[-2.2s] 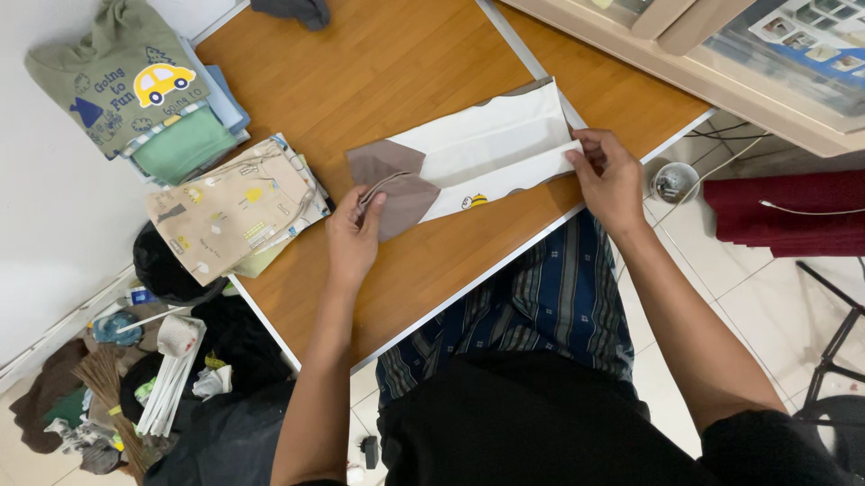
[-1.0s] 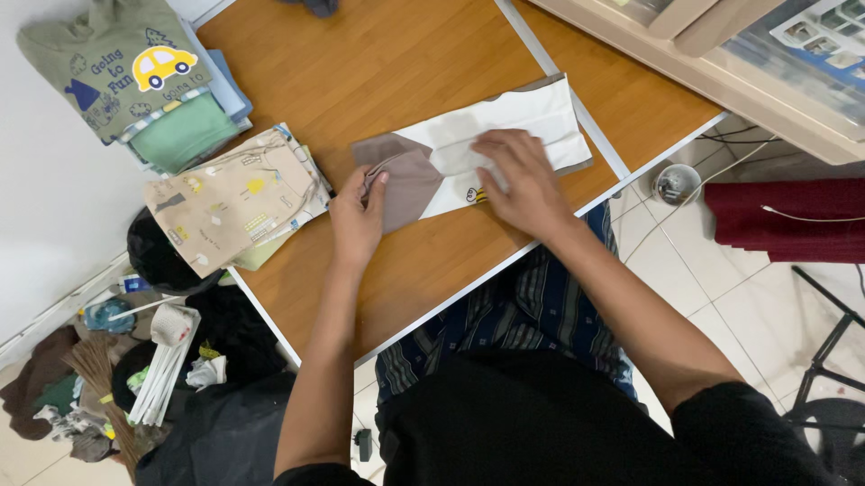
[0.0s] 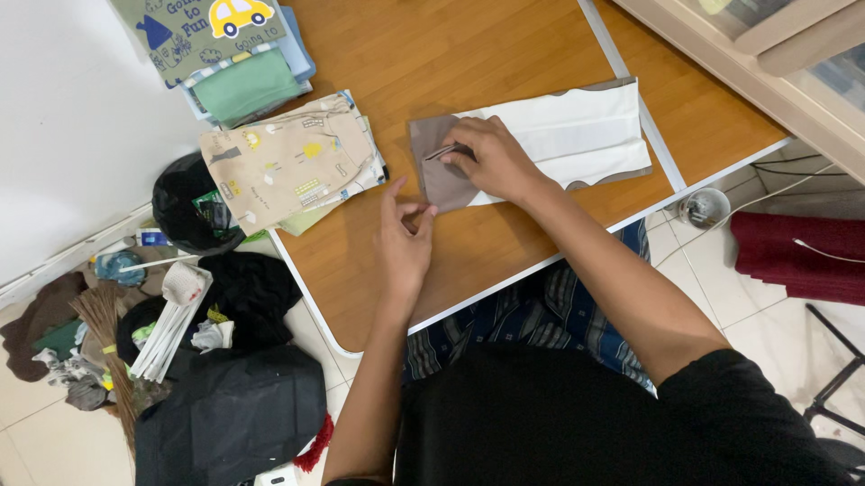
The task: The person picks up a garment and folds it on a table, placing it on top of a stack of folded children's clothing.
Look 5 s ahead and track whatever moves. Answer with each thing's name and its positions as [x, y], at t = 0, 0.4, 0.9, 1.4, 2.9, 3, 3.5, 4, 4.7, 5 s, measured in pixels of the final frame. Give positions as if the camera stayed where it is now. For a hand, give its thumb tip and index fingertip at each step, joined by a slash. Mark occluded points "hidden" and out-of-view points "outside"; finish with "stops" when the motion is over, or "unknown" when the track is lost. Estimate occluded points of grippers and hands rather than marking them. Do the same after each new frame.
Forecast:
white and brown child's shirt with bee print: [531, 144] [533, 147] [531, 146] [531, 148] [528, 189] stops
left hand: [432, 212]/[402, 180] [434, 210]/[401, 179] [424, 210]/[403, 184] [481, 183]/[475, 144] [469, 206]/[459, 162] [464, 207]/[459, 162] [466, 209]/[460, 163] [464, 208]/[461, 162] [587, 173]/[573, 128] [524, 184]/[511, 140]
right hand: [445, 162]/[449, 152] [443, 155]/[450, 146] [460, 134]/[463, 118] [544, 155]/[553, 118] [575, 171]/[593, 122] [569, 167]/[589, 120] [475, 210]/[484, 156] [579, 172]/[596, 122] stops

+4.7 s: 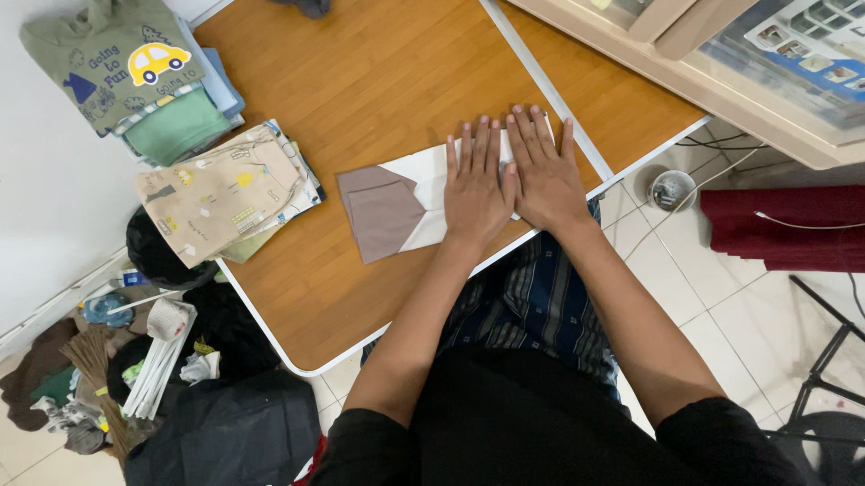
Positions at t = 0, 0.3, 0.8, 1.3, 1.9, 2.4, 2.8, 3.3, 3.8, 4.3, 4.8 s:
left hand: [512, 164]/[492, 123] [452, 182]/[434, 142] [400, 197]/[389, 155] [400, 195]/[386, 156] [399, 195]/[386, 155] [513, 169]/[489, 129] [440, 183]/[426, 143] [397, 190]/[382, 149] [397, 190]/[385, 150] [396, 188]/[383, 148] [500, 164]/[480, 124]
right hand: [510, 163]/[512, 116] [507, 166]/[512, 117] [509, 166]/[515, 117] [389, 207]/[394, 158] [498, 167]/[506, 119] [502, 171]/[505, 121] [502, 170]/[503, 120] [490, 166]/[498, 119] [393, 198]/[398, 151] [498, 161]/[506, 114] [503, 161]/[510, 115]

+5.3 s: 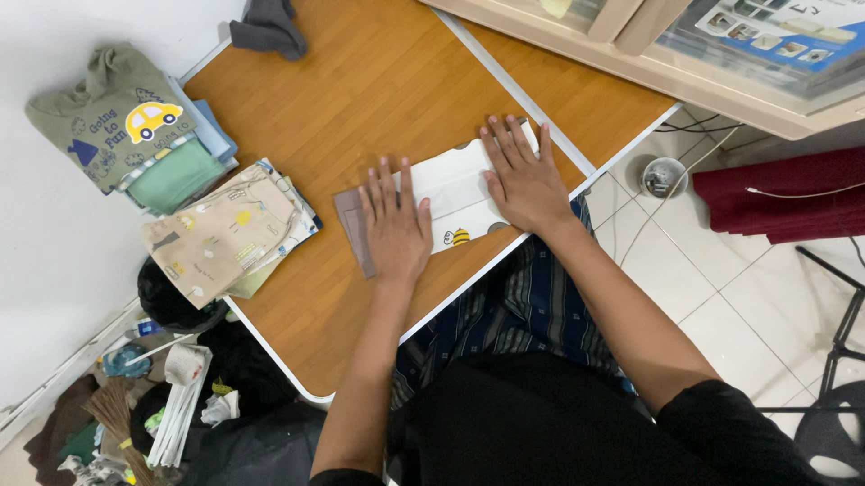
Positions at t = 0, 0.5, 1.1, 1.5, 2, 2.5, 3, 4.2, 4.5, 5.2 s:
left hand: [424, 198]/[401, 161] [397, 207]/[380, 171] [398, 207]/[382, 172] [398, 204]/[383, 168] [462, 183]/[437, 147] [487, 190]/[465, 149] [401, 202]/[385, 167] [402, 204]/[385, 165] [462, 188]/[443, 149] [445, 205]/[431, 165]
right hand: [486, 172]/[487, 128] [457, 179]/[463, 135] [431, 203]/[428, 160] [494, 174]/[496, 128] [496, 173]/[499, 129] [498, 176]/[499, 130] [496, 174]/[497, 130] [485, 178]/[487, 134] [486, 179]/[488, 134] [473, 223]/[472, 185]

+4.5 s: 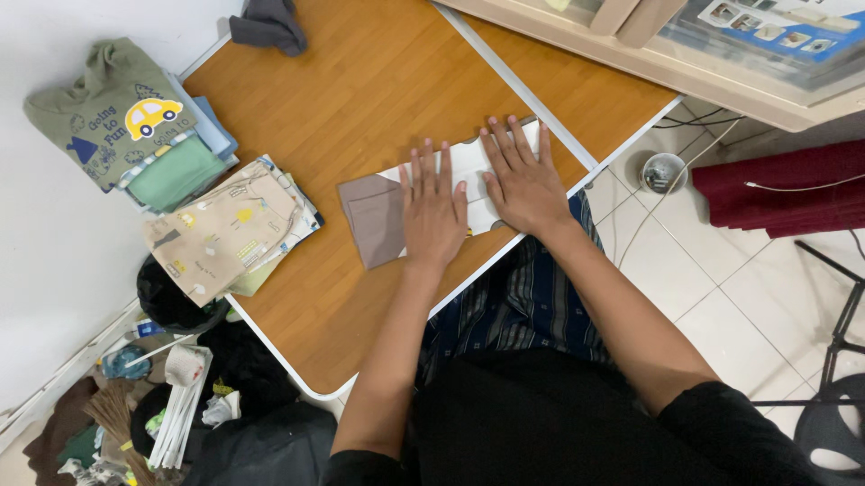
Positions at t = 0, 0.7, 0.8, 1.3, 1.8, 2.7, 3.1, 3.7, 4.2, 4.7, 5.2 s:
left hand: [461, 184]/[442, 145] [443, 201]/[430, 161] [445, 199]/[445, 166] [446, 207]/[477, 186] [449, 214]/[461, 180] [471, 234]/[482, 220] [482, 226]/[492, 220] [426, 202]/[470, 195] [485, 230]/[486, 239] [436, 211]/[484, 214] [445, 211]/[481, 212]
right hand: [485, 174]/[487, 129] [472, 218]/[471, 180] [455, 275]/[463, 249] [426, 320]/[402, 258] [506, 178]/[456, 247] [514, 173]/[457, 189] [495, 185]/[446, 190] [490, 211]/[450, 192] [504, 197]/[466, 159] [503, 184]/[467, 156] [493, 221]/[480, 216]

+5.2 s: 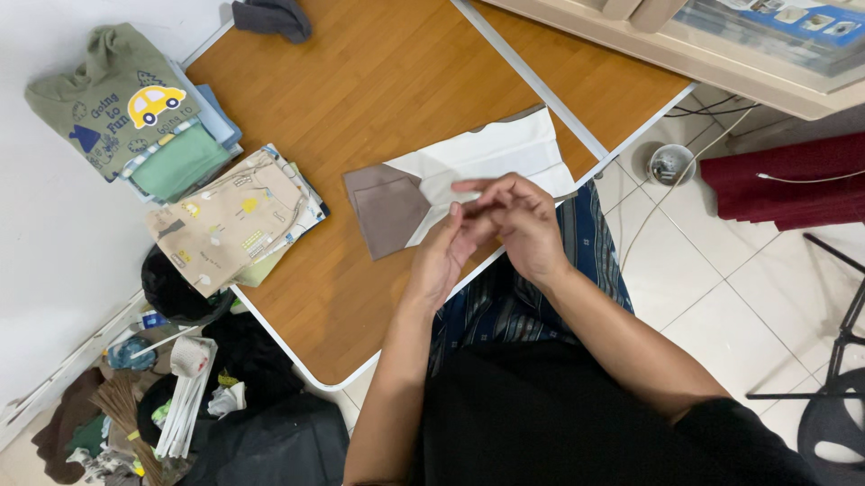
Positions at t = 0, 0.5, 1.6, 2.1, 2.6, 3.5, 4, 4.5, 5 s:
left hand: [451, 203]/[488, 204] [482, 234]/[503, 227] [398, 192]/[379, 158] [398, 196]/[382, 159] [400, 195]/[381, 157] [436, 219]/[438, 212] [434, 217]/[447, 210] [424, 199]/[494, 202] [406, 204]/[462, 268]
right hand: [500, 214]/[487, 209] [533, 184]/[479, 143] [495, 205]/[490, 197] [397, 199]/[396, 153] [485, 165]/[490, 115] [459, 223]/[449, 210] [484, 201]/[480, 178] [458, 225]/[440, 218] [485, 209]/[442, 219]

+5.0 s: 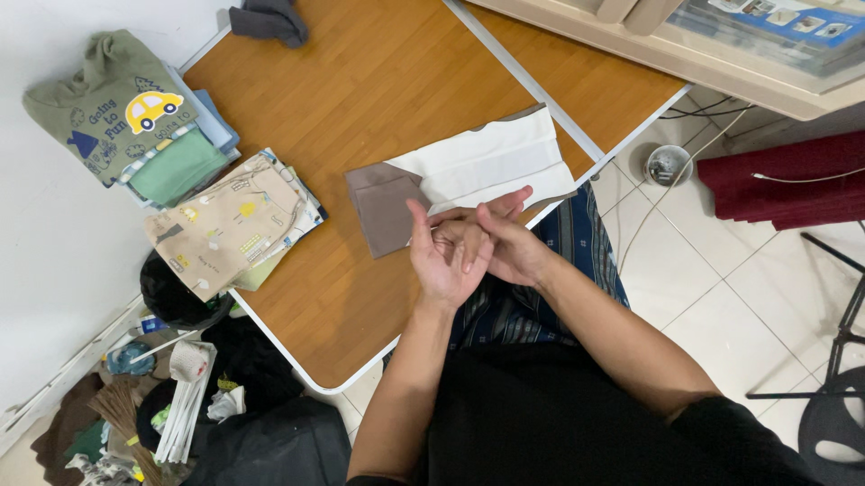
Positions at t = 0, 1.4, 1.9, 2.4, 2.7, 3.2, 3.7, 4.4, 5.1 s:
left hand: [402, 204]/[458, 268] [439, 200]/[451, 173] [441, 208]/[417, 159] [442, 227]/[435, 191] [437, 218]/[419, 178] [414, 217]/[401, 181] [439, 214]/[470, 175] [457, 219]/[492, 185] [432, 206]/[499, 168]
right hand: [481, 209]/[439, 220] [519, 178]/[486, 153] [487, 195]/[454, 177] [499, 189]/[459, 172] [500, 188]/[462, 170] [481, 198]/[447, 186] [476, 202]/[426, 230] [481, 196]/[463, 238] [488, 199]/[443, 209]

